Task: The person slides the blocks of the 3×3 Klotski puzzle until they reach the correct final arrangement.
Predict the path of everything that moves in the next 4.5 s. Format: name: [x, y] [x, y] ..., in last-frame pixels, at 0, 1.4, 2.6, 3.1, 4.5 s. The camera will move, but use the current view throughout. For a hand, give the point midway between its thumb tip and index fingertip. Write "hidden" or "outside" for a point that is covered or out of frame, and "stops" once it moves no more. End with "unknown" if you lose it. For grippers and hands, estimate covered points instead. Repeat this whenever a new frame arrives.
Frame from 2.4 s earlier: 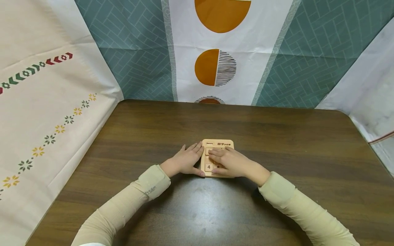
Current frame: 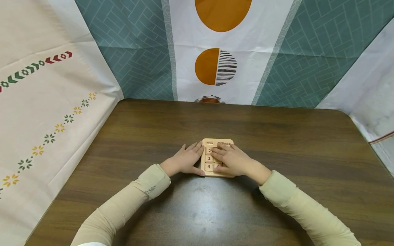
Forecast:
wooden number 5 tile: hidden [226, 159] [218, 159] stops
right hand: [211, 162] [227, 166] [222, 161] [225, 164] [223, 162]

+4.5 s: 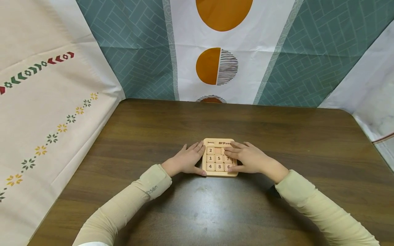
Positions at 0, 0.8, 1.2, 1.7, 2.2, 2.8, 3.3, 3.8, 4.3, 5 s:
wooden number 1 tile: [211, 159] [211, 159] [211, 159] [211, 159] [211, 159] [211, 155] [211, 151] stops
wooden number 2 tile: [211, 150] [211, 150] [211, 151] [218, 150] stops
wooden number 4 tile: [211, 167] [211, 167] [211, 167] [211, 167] [211, 167] [211, 167] [211, 167] [211, 166] [211, 165] [211, 158]
right hand: [224, 162] [212, 160] [210, 160] [218, 161] [215, 166] [212, 165] [212, 161] [213, 176] [213, 179] [213, 170]

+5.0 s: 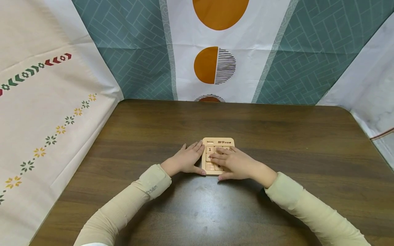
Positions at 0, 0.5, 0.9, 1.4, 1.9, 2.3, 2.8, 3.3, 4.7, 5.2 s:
wooden number 6 tile: hidden hidden hidden hidden [228, 166] [223, 166] [219, 166] stops
wooden number 8 tile: hidden [219, 166] [215, 166] [210, 166] stops
right hand: [213, 169] [220, 176] [215, 177] [217, 176] [230, 177] [225, 178] [225, 173] [228, 177] [223, 169] [224, 172]

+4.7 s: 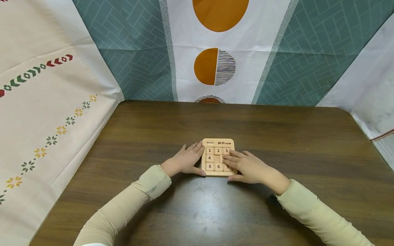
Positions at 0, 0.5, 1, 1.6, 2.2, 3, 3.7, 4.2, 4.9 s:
wooden number 4 tile: [209, 158] [209, 158] [209, 158] [209, 158] [209, 158] [209, 163] [209, 166] stops
wooden number 6 tile: [219, 167] [219, 167] [219, 161] [218, 160] [218, 159] hidden hidden [210, 158] [210, 158]
wooden number 8 tile: [210, 167] [210, 167] [210, 167] [210, 167] [219, 167] stops
right hand: [223, 170] [223, 173] [219, 172] [212, 178] [220, 178] [209, 175] unknown

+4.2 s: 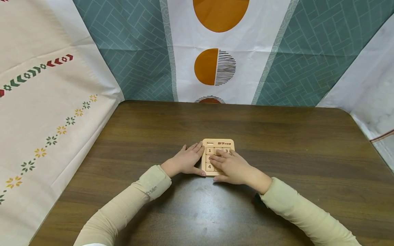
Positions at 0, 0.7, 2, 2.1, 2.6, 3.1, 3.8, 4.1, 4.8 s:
wooden number 5 tile: hidden [226, 159] [218, 158] [218, 158] [218, 158] [218, 158] [218, 158] [218, 160] [219, 164]
wooden number 7 tile: hidden hidden [227, 167] [227, 166] [227, 159] [227, 158] hidden hidden hidden
right hand: [210, 170] [223, 169] [228, 178] [228, 176] [224, 172] [224, 179] [220, 172] [219, 173] [214, 171]

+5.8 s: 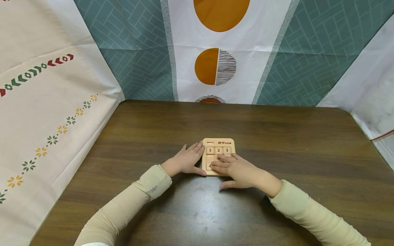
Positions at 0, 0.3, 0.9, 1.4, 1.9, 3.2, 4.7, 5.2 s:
wooden number 4 tile: [210, 166] [210, 161] stops
wooden number 5 tile: [219, 166] [219, 166] [219, 166] [213, 166] stops
wooden number 6 tile: [218, 158] [218, 158] [219, 158] [219, 158] [219, 158] [219, 166] [224, 166] hidden
right hand: [214, 176] [212, 173] [218, 172] [215, 178] [218, 172] [220, 169] [222, 179] [220, 178]

